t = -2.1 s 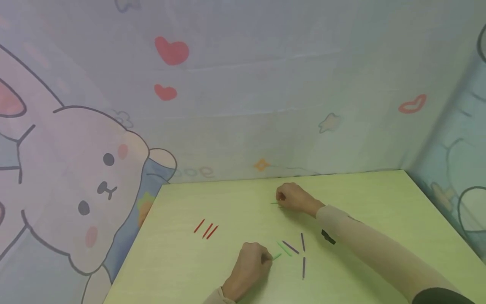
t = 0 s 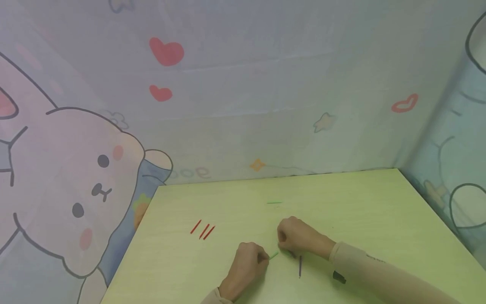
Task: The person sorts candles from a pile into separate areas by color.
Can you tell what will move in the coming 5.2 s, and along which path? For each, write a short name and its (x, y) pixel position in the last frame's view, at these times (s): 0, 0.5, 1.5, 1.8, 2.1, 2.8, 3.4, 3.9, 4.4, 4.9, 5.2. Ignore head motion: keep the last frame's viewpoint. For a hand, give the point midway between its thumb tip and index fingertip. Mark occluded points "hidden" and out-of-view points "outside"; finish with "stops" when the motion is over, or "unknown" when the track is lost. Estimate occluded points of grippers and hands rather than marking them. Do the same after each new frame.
green candle: (272, 257) (272, 257) (258, 216) (262, 206) (268, 206) (274, 207) stops
left hand: (262, 252) (262, 253) (250, 213) (255, 204) (262, 202) (267, 203) stops

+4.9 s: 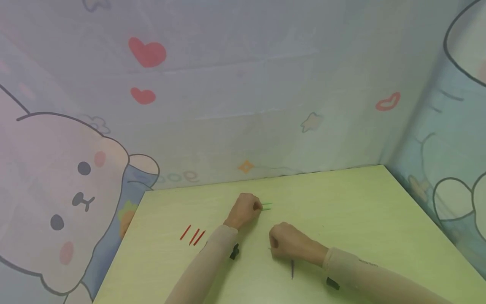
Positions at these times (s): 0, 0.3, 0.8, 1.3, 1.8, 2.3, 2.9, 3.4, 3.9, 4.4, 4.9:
green candle: (272, 249) (272, 247) (274, 235) (279, 221) (278, 212) (275, 206) (270, 200) (266, 199) (264, 203) stops
left hand: (257, 205) (257, 205) (256, 207) (255, 213) (261, 223) (272, 234) (274, 242) (274, 243) stops
right hand: (273, 243) (273, 239) (275, 230) (277, 218) (277, 209) (273, 203) (267, 198) (263, 196) (260, 199) stops

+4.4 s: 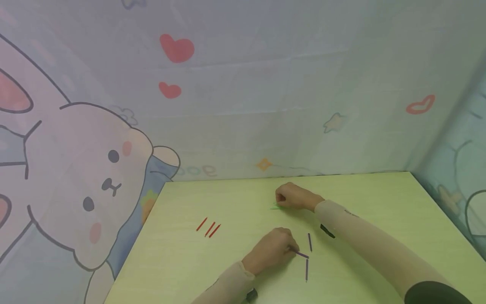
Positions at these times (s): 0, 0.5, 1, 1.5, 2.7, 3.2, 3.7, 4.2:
right hand: (275, 200) (275, 200) (274, 199) (276, 198) (308, 234) (307, 266) stops

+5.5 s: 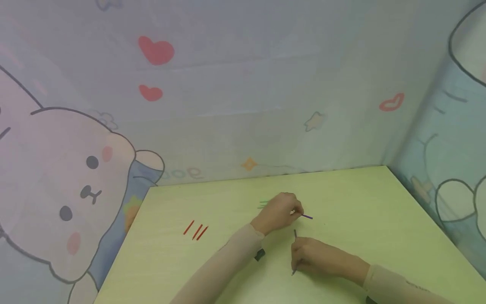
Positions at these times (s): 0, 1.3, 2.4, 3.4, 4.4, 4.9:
purple candle: (305, 215) (327, 219) stops
left hand: (296, 211) (317, 211) (321, 211) (321, 211) (301, 212) (292, 225)

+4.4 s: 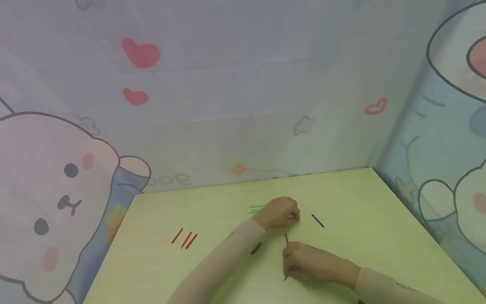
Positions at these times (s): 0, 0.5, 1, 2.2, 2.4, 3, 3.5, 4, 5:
purple candle: (288, 274) (288, 274) (287, 274) (287, 267) (292, 255) (307, 224) (318, 209) (319, 211) (318, 217)
left hand: (292, 215) (284, 229) (281, 235) (280, 238) stops
right hand: (282, 269) (282, 268) (281, 268) (283, 262) (287, 252) (300, 223) (309, 208) (313, 211) (312, 213)

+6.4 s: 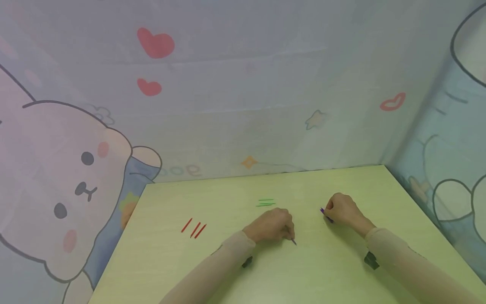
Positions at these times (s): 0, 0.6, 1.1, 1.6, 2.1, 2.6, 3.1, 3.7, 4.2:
purple candle: (292, 239) (292, 239) (293, 239) (297, 231) (316, 214) (333, 216) (338, 219) (337, 226) (337, 225)
left hand: (287, 233) (287, 233) (288, 232) (293, 225) (310, 210) (326, 212) (331, 215) (331, 220) (331, 220)
right hand: (320, 211) (319, 210) (320, 222) (320, 240) (318, 254) (314, 257) stops

